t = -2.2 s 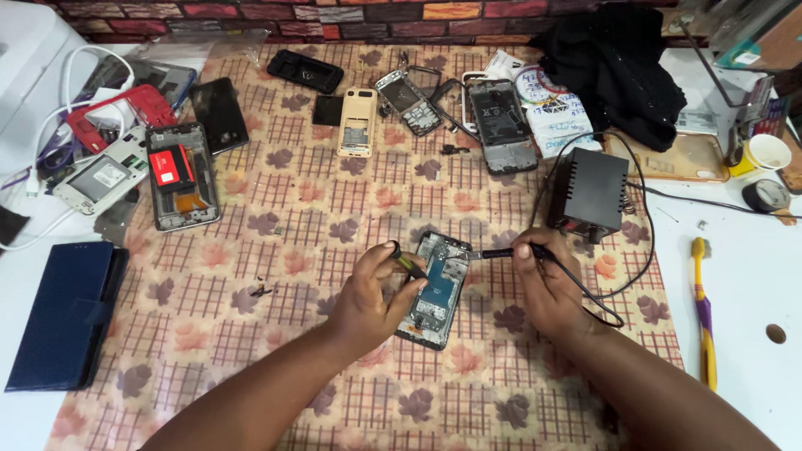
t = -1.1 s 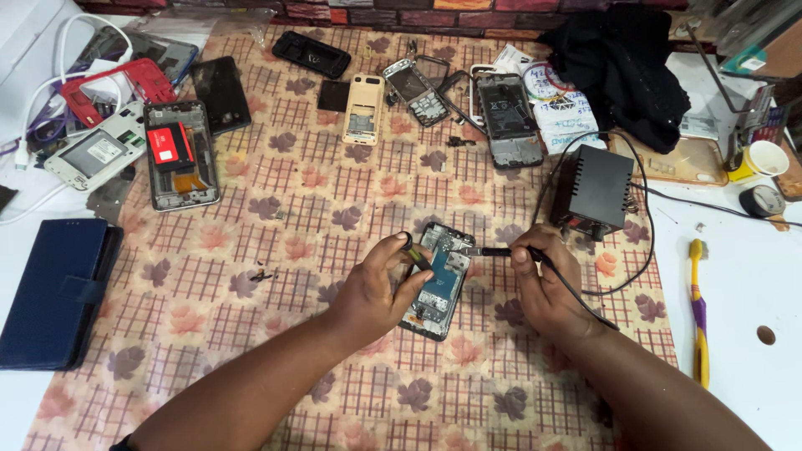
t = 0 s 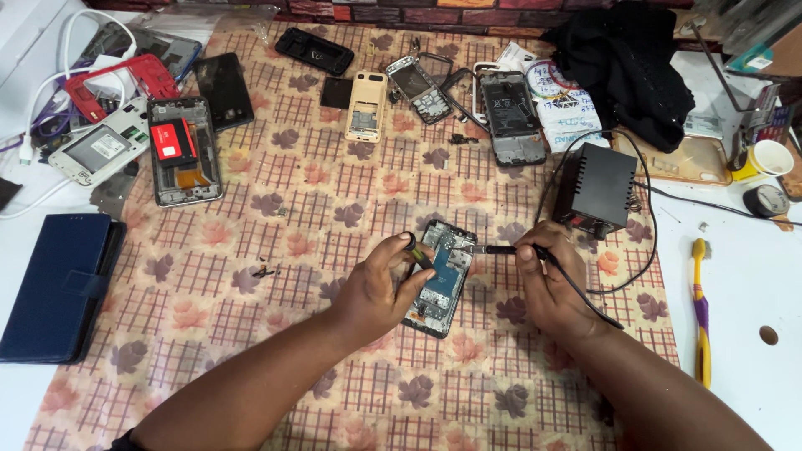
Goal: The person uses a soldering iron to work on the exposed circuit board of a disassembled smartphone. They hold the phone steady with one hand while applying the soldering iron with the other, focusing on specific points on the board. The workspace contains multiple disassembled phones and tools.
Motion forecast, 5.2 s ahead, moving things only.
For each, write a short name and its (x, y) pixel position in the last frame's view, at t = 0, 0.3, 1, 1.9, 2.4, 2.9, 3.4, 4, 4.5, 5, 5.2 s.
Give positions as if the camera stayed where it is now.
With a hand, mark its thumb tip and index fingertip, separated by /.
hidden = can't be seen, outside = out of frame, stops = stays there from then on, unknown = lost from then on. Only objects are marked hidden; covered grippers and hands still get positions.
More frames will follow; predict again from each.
black corded soldering iron: (504, 249) (502, 250) (485, 265) (498, 249) (496, 251) (498, 251) (497, 249) (485, 260) (487, 257) (500, 243) (498, 246)
right hand: (519, 249)/(521, 246) (519, 250)/(520, 246) (498, 275)/(499, 278) (513, 252)/(515, 248) (509, 253)/(514, 248) (512, 254)/(514, 250) (510, 250)/(514, 245) (495, 271)/(497, 268) (501, 264)/(501, 262) (518, 248)/(520, 244) (514, 246)/(517, 243)

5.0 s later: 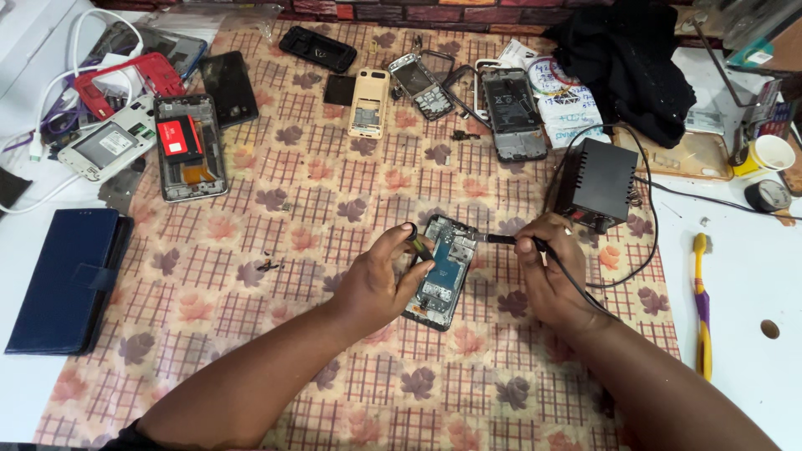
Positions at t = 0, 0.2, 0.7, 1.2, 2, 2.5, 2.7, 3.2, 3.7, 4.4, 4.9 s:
black corded soldering iron: (504, 239) (502, 242) (500, 243) (503, 238) (504, 239) (495, 250) (493, 254) (498, 247) (500, 243) (495, 245) (492, 249)
right hand: (522, 243)/(524, 240) (517, 242)/(521, 239) (515, 244)/(515, 244) (520, 239)/(522, 237) (520, 240)/(523, 237) (510, 250)/(513, 249) (508, 258)/(509, 256) (513, 248)/(515, 248) (515, 244)/(518, 241) (508, 247)/(513, 243) (505, 252)/(509, 250)

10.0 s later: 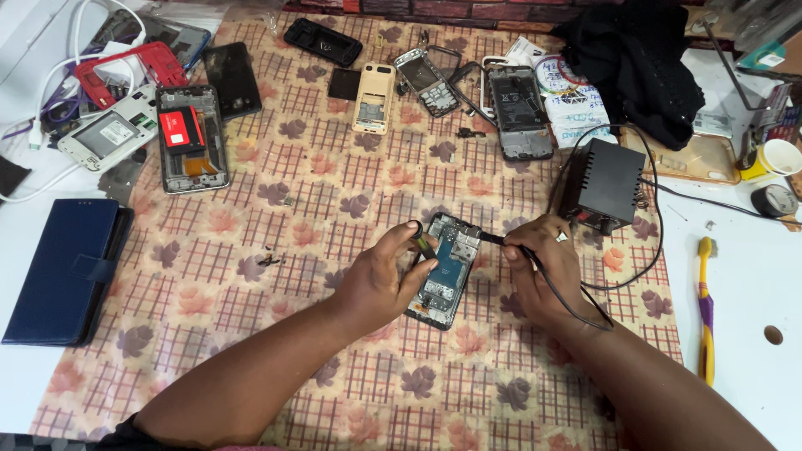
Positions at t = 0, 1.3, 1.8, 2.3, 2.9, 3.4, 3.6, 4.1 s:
black corded soldering iron: (495, 239) (493, 240) (493, 239) (495, 238) (506, 235) (519, 247) (520, 246) (518, 240)
small green and black screwdriver: (424, 244) (423, 242) (423, 241) (425, 240) (420, 236) (400, 216) (405, 219) (415, 230)
left hand: (431, 269)/(413, 227) (429, 267)/(413, 226) (430, 266)/(413, 224) (431, 265)/(413, 222) (429, 259)/(407, 218) (409, 238)/(386, 201) (412, 244)/(392, 204) (420, 254)/(401, 215)
right hand: (507, 244)/(510, 239) (505, 245)/(506, 243) (501, 244)/(505, 242) (505, 242)/(507, 242) (516, 241)/(520, 237) (537, 241)/(539, 242) (536, 238)/(539, 239) (532, 237)/(537, 236)

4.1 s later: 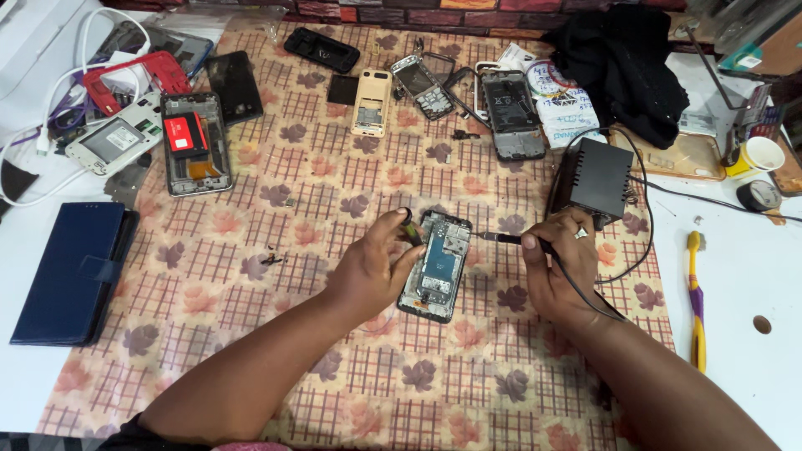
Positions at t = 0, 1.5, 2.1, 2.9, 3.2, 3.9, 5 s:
black corded soldering iron: (513, 239) (492, 236) (467, 261) (505, 249) (505, 252) (497, 254) (493, 258)
opened smartphone with blue interior and exposed board: (436, 266) (457, 274) (450, 269) (458, 270) stops
small green and black screwdriver: (411, 231) (429, 257) (447, 272) (434, 256) stops
left hand: (417, 255)/(398, 216) (434, 279)/(427, 242) (450, 297)/(441, 263) (439, 277)/(425, 246) stops
right hand: (526, 236)/(531, 235) (507, 239)/(508, 235) (476, 270)/(483, 260) (523, 241)/(525, 243) (520, 245)/(525, 248) (513, 252)/(516, 253) (506, 256)/(510, 257)

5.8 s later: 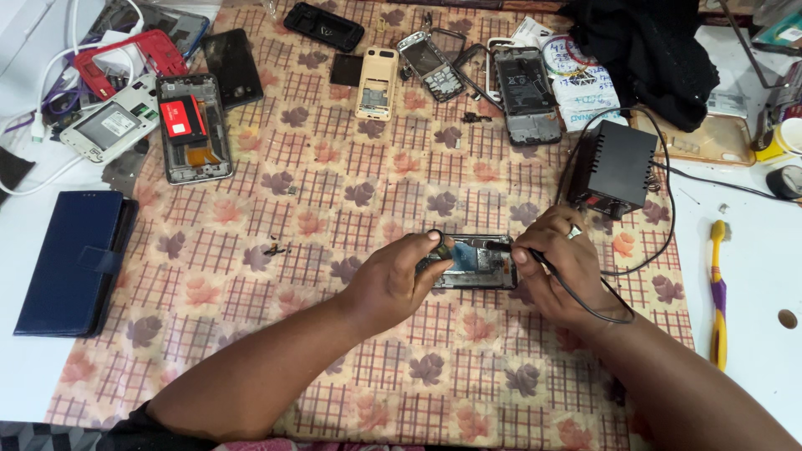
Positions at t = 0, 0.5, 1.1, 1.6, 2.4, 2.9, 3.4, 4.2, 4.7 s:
right hand: (515, 248)/(519, 247) (514, 248)/(518, 249) (513, 249)/(518, 247) (513, 247)/(518, 249) (524, 240)/(529, 242) (518, 243)/(524, 244) (521, 240)/(526, 242) (529, 233)/(534, 235) (528, 236)/(533, 234)

